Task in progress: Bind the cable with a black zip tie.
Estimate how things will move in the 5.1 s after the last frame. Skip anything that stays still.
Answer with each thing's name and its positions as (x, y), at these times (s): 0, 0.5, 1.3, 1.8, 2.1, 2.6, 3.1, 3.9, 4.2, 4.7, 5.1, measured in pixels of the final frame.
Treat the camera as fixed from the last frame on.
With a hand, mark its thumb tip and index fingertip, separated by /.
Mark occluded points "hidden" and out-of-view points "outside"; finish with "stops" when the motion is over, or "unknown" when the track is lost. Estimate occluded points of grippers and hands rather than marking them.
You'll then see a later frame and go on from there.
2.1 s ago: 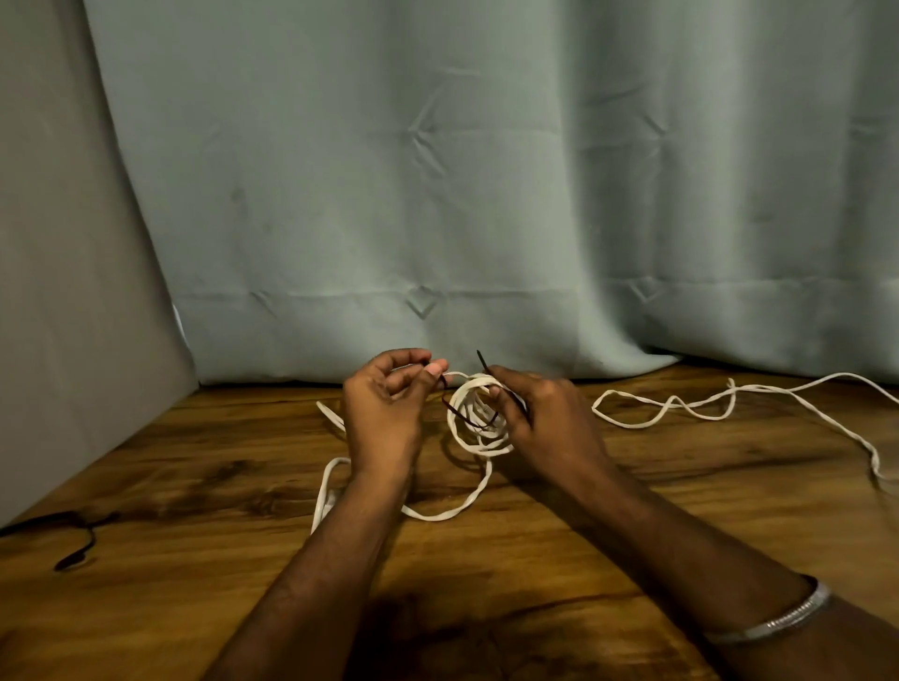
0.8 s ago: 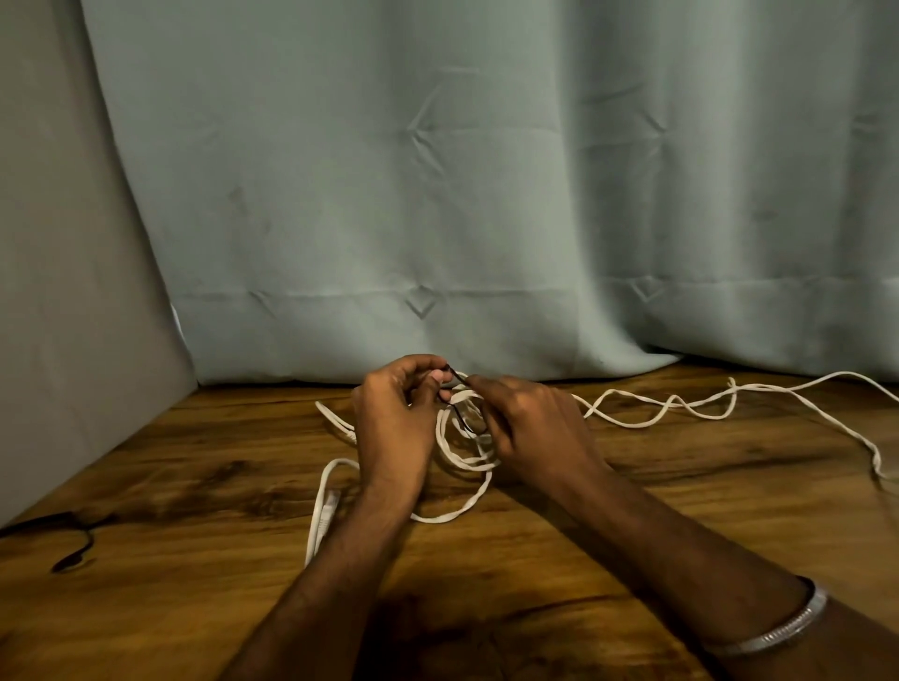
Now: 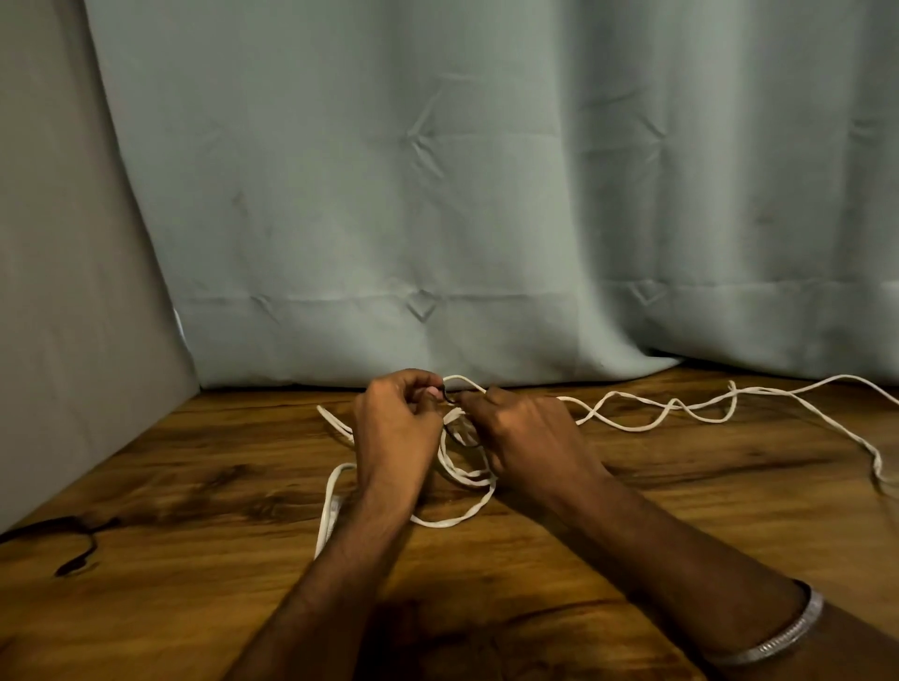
coiled white cable: (465, 448) (468, 442) (464, 444) (464, 434) (468, 425) (465, 426) (484, 440) (490, 441) (504, 449) (477, 425) (491, 407)
black zip tie: (452, 400) (458, 392) (460, 388) (469, 393) (474, 394) (475, 397) (492, 408) (504, 369) (546, 354) (491, 334) (520, 318)
left hand: (428, 390)/(445, 379) (434, 392)/(453, 383) (453, 395)/(447, 379) (460, 371)/(461, 368) (456, 378)/(470, 386) (467, 381)/(471, 371) (483, 393)/(490, 386) (485, 396)/(493, 393) (497, 398)/(510, 400) (460, 370)/(460, 379) (476, 383)/(477, 360)
right hand: (470, 438)/(452, 393) (481, 411)/(462, 370) (473, 413)/(461, 370) (477, 392)/(463, 369) (479, 396)/(462, 377) (476, 395)/(459, 384) (485, 378)/(480, 365) (487, 376)/(485, 383) (561, 324)/(555, 328) (475, 396)/(468, 385) (493, 377)/(485, 370)

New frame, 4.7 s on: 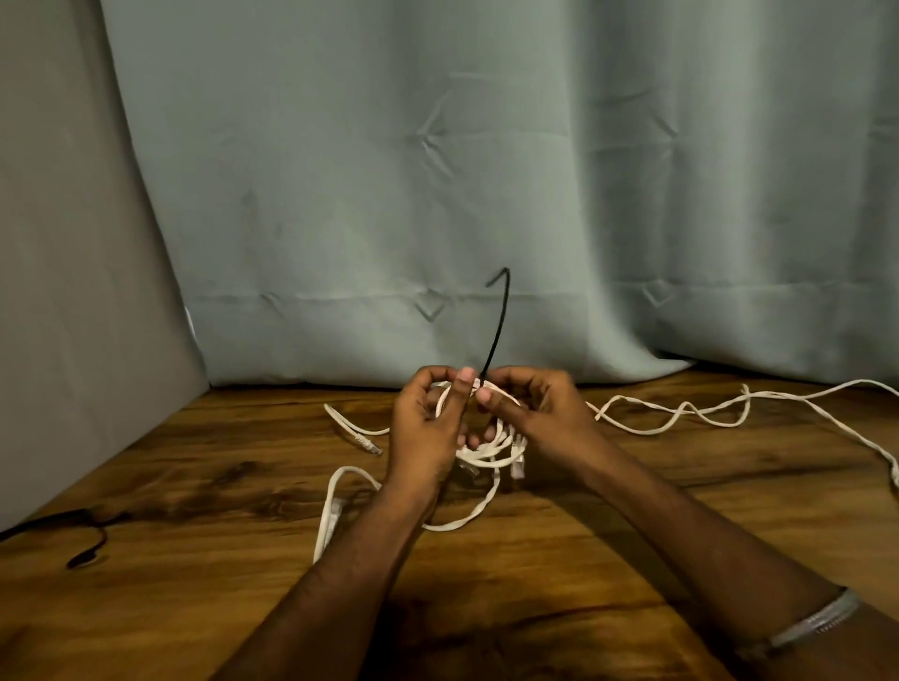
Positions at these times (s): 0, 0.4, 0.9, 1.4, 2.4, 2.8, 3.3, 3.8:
coiled white cable: (483, 425) (498, 408) (503, 426) (525, 441) (534, 442) (529, 446) (502, 424) (501, 441)
black zip tie: (499, 334) (529, 318) (485, 358) (523, 357) (535, 407) (527, 408) (494, 410) (493, 420)
left hand: (467, 370)/(466, 379) (483, 384)/(484, 361) (473, 399)/(485, 359) (507, 404)/(519, 398) (527, 414)/(535, 385) (516, 410)/(524, 391) (484, 390)/(499, 380) (484, 383)/(502, 395)
right hand: (482, 396)/(475, 385) (500, 377)/(492, 370) (488, 385)/(488, 362) (509, 364)/(513, 383) (501, 398)/(499, 405) (505, 391)/(503, 405) (501, 412)/(492, 408) (495, 416)/(491, 393)

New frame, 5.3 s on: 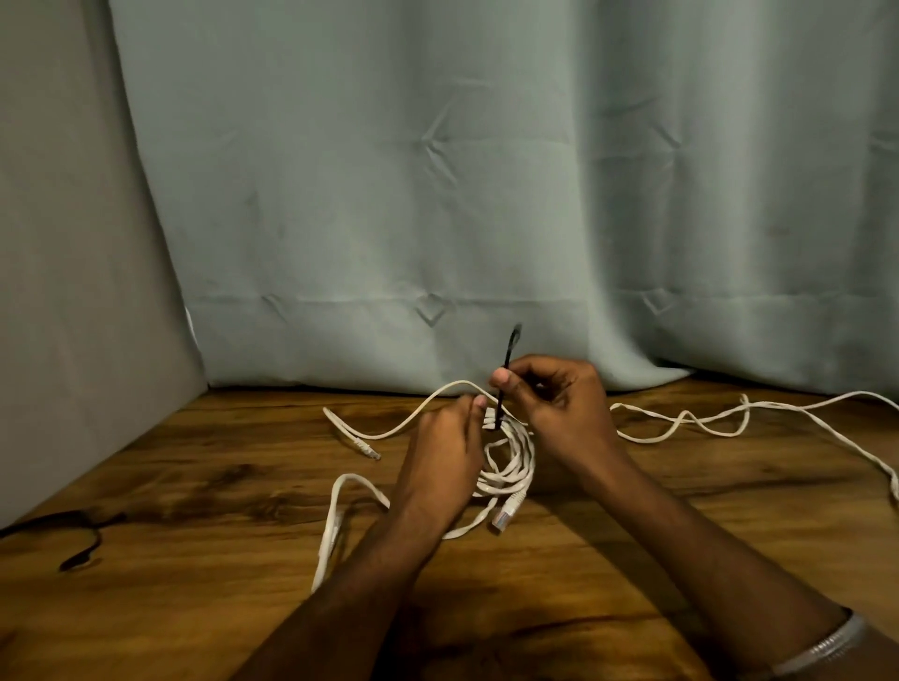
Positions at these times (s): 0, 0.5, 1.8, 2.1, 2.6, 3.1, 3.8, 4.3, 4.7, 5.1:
coiled white cable: (506, 456) (510, 462) (534, 458) (531, 450) (524, 451) (504, 448) (499, 470) (498, 470) (498, 456) (499, 458)
black zip tie: (501, 393) (497, 388) (536, 418) (533, 416) (518, 416) (494, 413) (493, 441) (494, 435) (494, 430) (484, 417)
left hand: (482, 392)/(491, 407) (482, 401)/(495, 416) (532, 432)/(530, 425) (525, 425)/(533, 392) (518, 419)/(514, 415) (495, 417)/(504, 424) (480, 407)/(511, 423) (481, 402)/(507, 411) (482, 392)/(498, 410) (475, 399)/(483, 411)
right hand: (495, 375)/(492, 386) (489, 383)/(485, 393) (524, 392)/(518, 399) (516, 417)/(497, 415) (522, 436)/(509, 438) (501, 444)/(494, 371) (501, 442)/(480, 428) (491, 441)/(481, 443) (499, 410)/(491, 403) (482, 398)/(490, 405)

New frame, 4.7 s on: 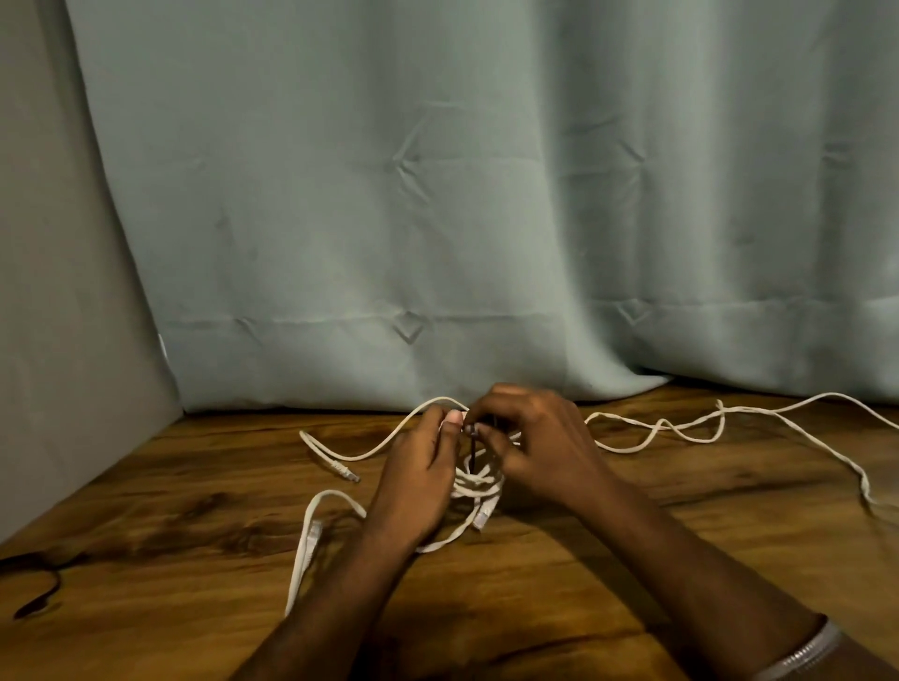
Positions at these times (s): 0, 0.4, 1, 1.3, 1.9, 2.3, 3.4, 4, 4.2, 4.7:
coiled white cable: (476, 475) (478, 477) (499, 471) (502, 466) (494, 465) (488, 457) (494, 459) (475, 446) stops
black zip tie: (472, 448) (460, 435) (494, 415) (499, 418) (500, 427) (500, 419) (500, 423) (464, 410) stops
left hand: (458, 411)/(475, 428) (452, 418)/(460, 430) (478, 418)/(478, 427) (483, 419)/(480, 434) (492, 434)/(487, 418) (492, 428)/(491, 410) (492, 431)/(495, 417) (463, 411)/(468, 409) (470, 414)/(482, 414) (468, 403)/(484, 412)
right hand: (476, 428)/(468, 421) (458, 417)/(466, 423) (488, 387)/(494, 408) (500, 385)/(494, 403) (487, 402)/(481, 414) (483, 396)/(474, 409) (484, 433)/(452, 442) (469, 445)/(462, 423) (472, 442)/(479, 394) (473, 434)/(469, 407)

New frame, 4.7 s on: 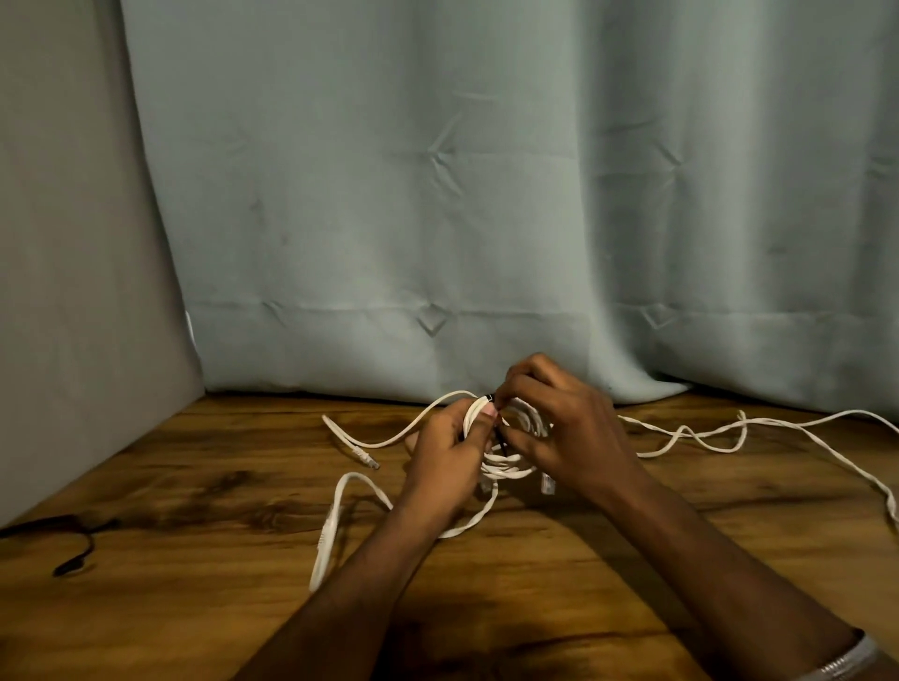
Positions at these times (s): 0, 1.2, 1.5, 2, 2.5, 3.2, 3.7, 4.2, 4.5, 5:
coiled white cable: (506, 441) (504, 450) (504, 444) (497, 436) (490, 440) (483, 430) (488, 444) (487, 433) (489, 437) (487, 442)
left hand: (497, 397)/(510, 407) (483, 411)/(492, 411) (485, 417)/(488, 410) (480, 409)/(482, 400) (485, 416)/(493, 405) (477, 415)/(482, 396) (493, 427)/(499, 409) (483, 417)/(484, 398) (492, 420)/(493, 399) (493, 429)/(495, 404)
right hand: (499, 428)/(497, 401) (500, 406)/(499, 401) (503, 401)/(515, 370) (511, 402)/(510, 401) (508, 408)/(507, 405) (507, 409)/(502, 406) (512, 417)/(516, 417) (504, 405)/(503, 403) stops

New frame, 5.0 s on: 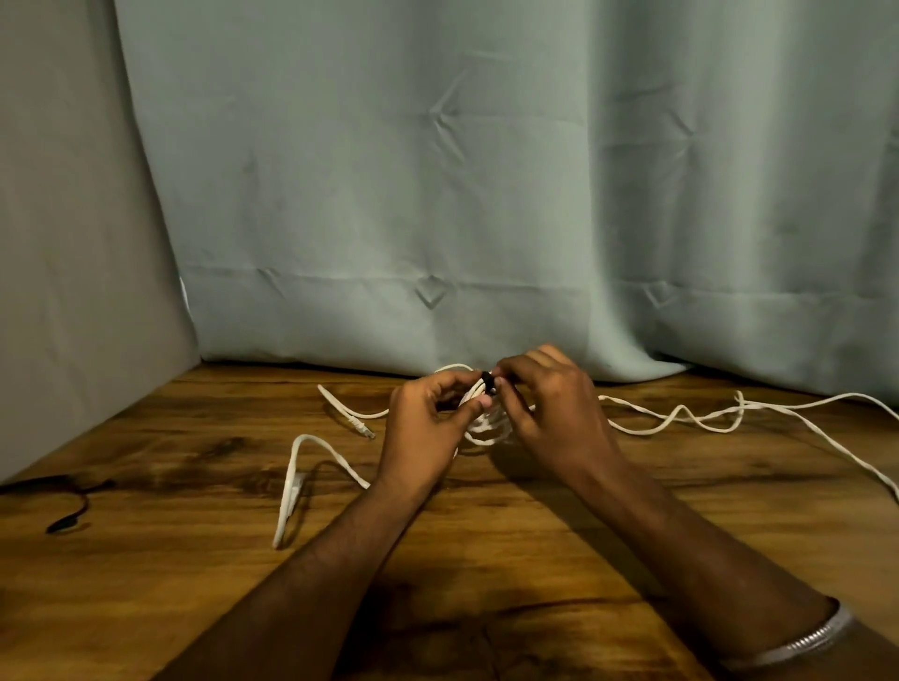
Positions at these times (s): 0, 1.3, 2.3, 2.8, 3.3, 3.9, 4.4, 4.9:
coiled white cable: (483, 413) (488, 403) (488, 400) (484, 404) (491, 409) (482, 404) (484, 413) (478, 390)
black zip tie: (489, 382) (489, 374) (494, 370) (492, 372) (498, 375) (497, 372) (491, 366) (485, 360)
left hand: (489, 400)/(492, 375) (491, 402)/(484, 367) (500, 413)/(487, 367) (489, 406)/(481, 369) (467, 398)/(475, 366) (474, 394)/(489, 363) (497, 429)/(510, 391) (468, 384)/(481, 362)
right hand: (503, 381)/(500, 378) (504, 374)/(507, 373) (513, 372)/(506, 367) (488, 398)/(491, 362) (489, 398)/(497, 359) (488, 391)/(492, 376) (503, 396)/(514, 409) (502, 367)/(497, 373)

